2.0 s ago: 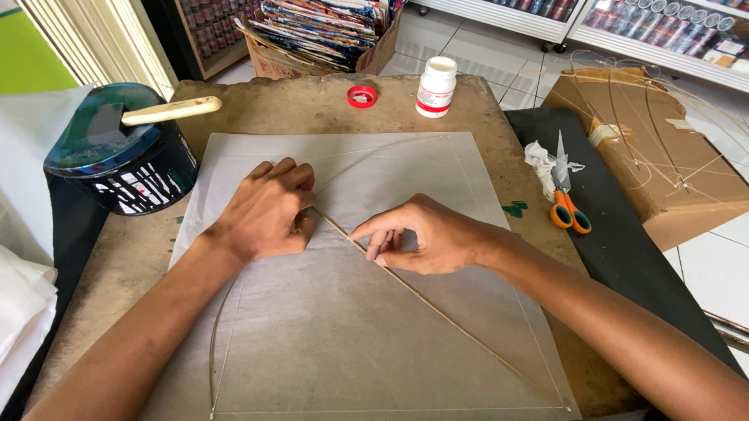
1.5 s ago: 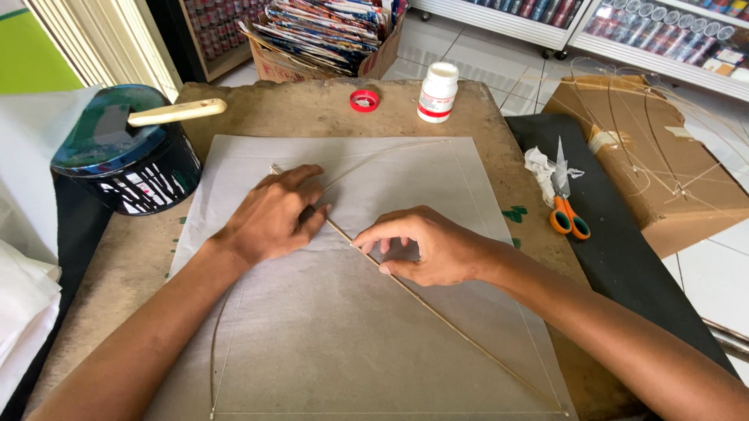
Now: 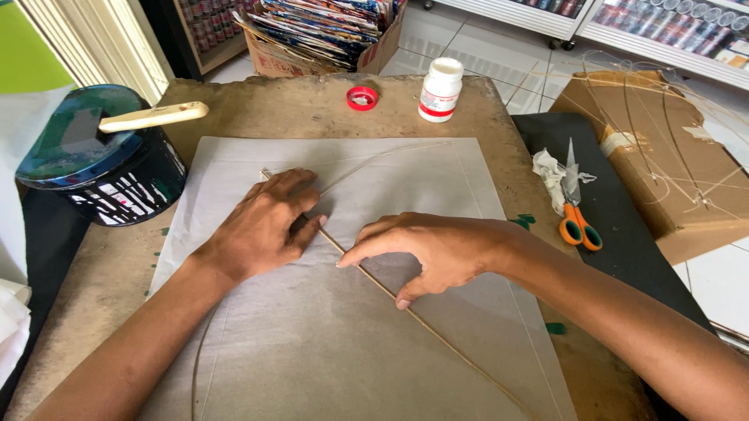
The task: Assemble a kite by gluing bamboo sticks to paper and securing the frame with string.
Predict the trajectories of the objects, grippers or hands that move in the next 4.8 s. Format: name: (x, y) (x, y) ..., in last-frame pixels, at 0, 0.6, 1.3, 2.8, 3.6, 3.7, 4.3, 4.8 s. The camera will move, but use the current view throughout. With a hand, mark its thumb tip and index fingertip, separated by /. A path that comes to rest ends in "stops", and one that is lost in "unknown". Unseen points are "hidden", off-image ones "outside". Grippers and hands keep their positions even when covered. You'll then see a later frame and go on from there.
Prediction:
bamboo kite frame with string: (362, 269) (368, 269) (375, 267) (395, 271) (404, 277) stops
left hand: (323, 219)/(320, 212) (323, 218)/(305, 216) (324, 219)/(305, 208) (406, 336)/(410, 298) (448, 388)/(452, 336) (448, 388)/(450, 339) (447, 401)/(469, 347) (458, 420)/(478, 343)
right hand: (400, 308)/(348, 269) (434, 329)/(382, 281) (468, 356)/(386, 272) (472, 345)/(433, 282) (479, 347)/(434, 284) (479, 347)/(431, 283) (473, 320)/(432, 269) (449, 295)/(423, 256)

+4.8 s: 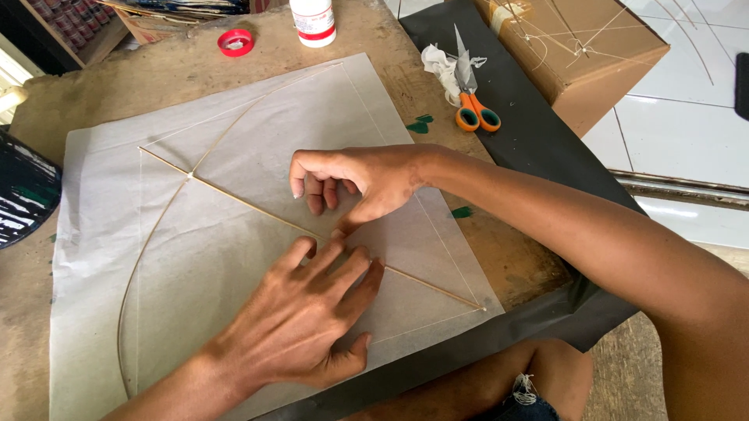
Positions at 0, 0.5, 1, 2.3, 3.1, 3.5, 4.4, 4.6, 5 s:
bamboo kite frame with string: (287, 223) (288, 221) (289, 223) (283, 224) (279, 225) (277, 223) (270, 225) stops
left hand: (370, 339)/(375, 266) (385, 350)/(397, 270) (393, 357)/(414, 288) (430, 365)/(412, 343) (438, 372)/(457, 319) (441, 365)/(463, 317) (440, 360)/(437, 326) (431, 350)/(428, 327) (412, 352)/(425, 324)
right hand: (340, 230)/(302, 200) (330, 244)/(302, 195) (333, 247)/(301, 195) stops

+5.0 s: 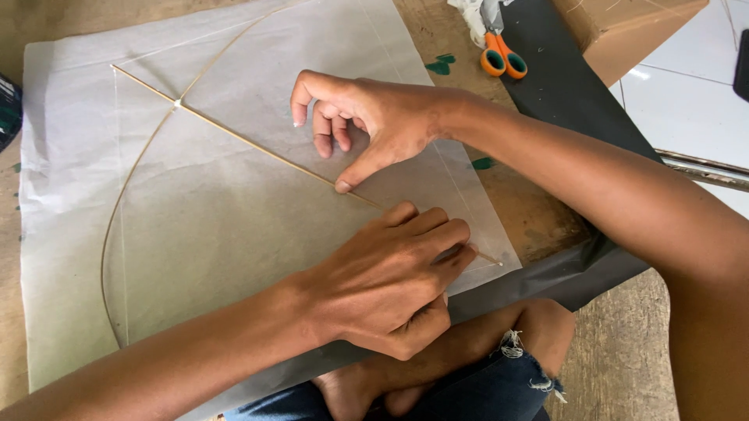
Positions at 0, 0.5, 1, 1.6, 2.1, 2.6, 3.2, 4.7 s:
bamboo kite frame with string: (279, 157) (285, 156) (289, 164) (293, 172) (293, 168) (296, 173) (277, 180) (274, 176)
left hand: (435, 299)/(447, 273) (405, 294)/(457, 244) (267, 200)/(293, 163) (254, 210)/(289, 168) (212, 183)/(251, 140) (159, 157)/(184, 112) (144, 165)/(167, 114) (134, 173)/(137, 110)
right hand: (342, 194)/(305, 126) (343, 196)/(310, 124) (343, 197)/(307, 131) (338, 195)/(311, 138) (310, 169)/(315, 145) (277, 148)/(252, 138) (218, 141)/(177, 128) (209, 171)/(146, 121)

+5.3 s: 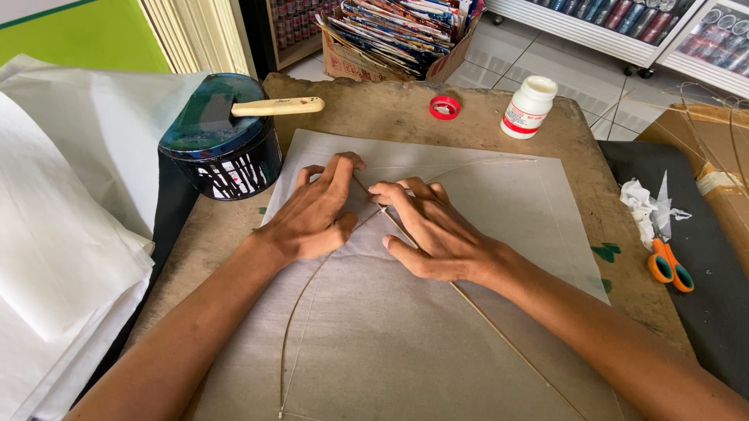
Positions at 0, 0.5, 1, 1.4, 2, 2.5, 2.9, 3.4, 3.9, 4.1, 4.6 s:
bamboo kite frame with string: (433, 263) (432, 262) (431, 263) (429, 264) (428, 262) (428, 264) (429, 263) (421, 265) (415, 267) stops
left hand: (339, 224)/(364, 179) (342, 223)/(367, 173) (342, 226)/(369, 180) (345, 230)/(375, 183) (349, 231)/(376, 187) (349, 232)/(371, 198) (353, 236)/(380, 214) (426, 216)/(437, 181) (479, 208)/(494, 164) stops
right hand: (389, 243)/(369, 191) (390, 244)/(373, 192) (397, 243)/(374, 191) (398, 242)/(374, 186) (404, 243)/(378, 187) (406, 240)/(383, 191) (468, 224)/(451, 170) (502, 211)/(509, 158) (504, 216)/(518, 157) (504, 214)/(516, 159) (503, 213)/(510, 156)

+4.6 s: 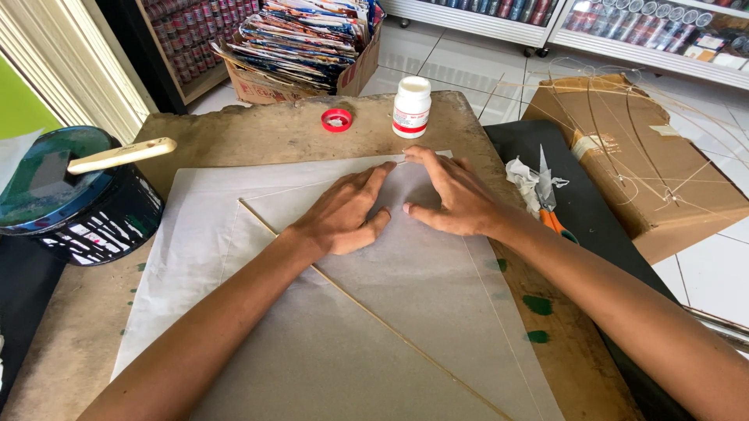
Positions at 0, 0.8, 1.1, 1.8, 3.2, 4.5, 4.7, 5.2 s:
right hand: (408, 211)/(405, 155) (407, 211)/(393, 146) (408, 210)/(393, 142) (414, 205)/(404, 144) (404, 212)/(393, 143) (410, 210)/(402, 138) (404, 217)/(397, 140) (411, 213)/(405, 137)

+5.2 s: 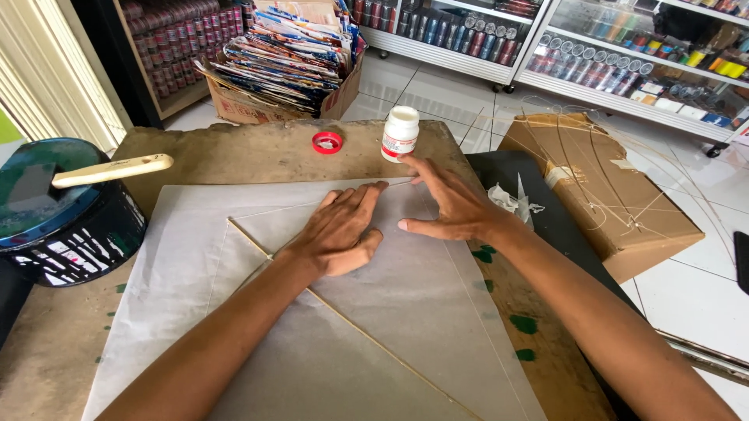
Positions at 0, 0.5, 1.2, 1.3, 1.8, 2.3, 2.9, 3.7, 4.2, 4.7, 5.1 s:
bamboo kite frame with string: (326, 303) (329, 298) (326, 296) (325, 296) (326, 291) (325, 295) (326, 287) (330, 292) (328, 292) (335, 290) (332, 287)
left hand: (372, 234)/(384, 195) (370, 227)/(380, 189) (362, 219)/(370, 191) (361, 218)/(370, 190) (323, 216)/(324, 204) (311, 213)/(324, 208) (306, 213)/(312, 208) (264, 235)/(266, 224) (288, 229)/(290, 227) (293, 229)/(297, 226) (301, 229)/(304, 222)
right hand: (402, 231)/(397, 158) (436, 187)/(427, 146) (409, 238)/(415, 179) (410, 239)/(415, 177) (414, 238)/(419, 181) (416, 238)/(420, 184) (417, 237)/(419, 182) (393, 256)/(384, 207) (394, 258)/(386, 211) (350, 216)/(344, 178) (314, 230)/(306, 211)

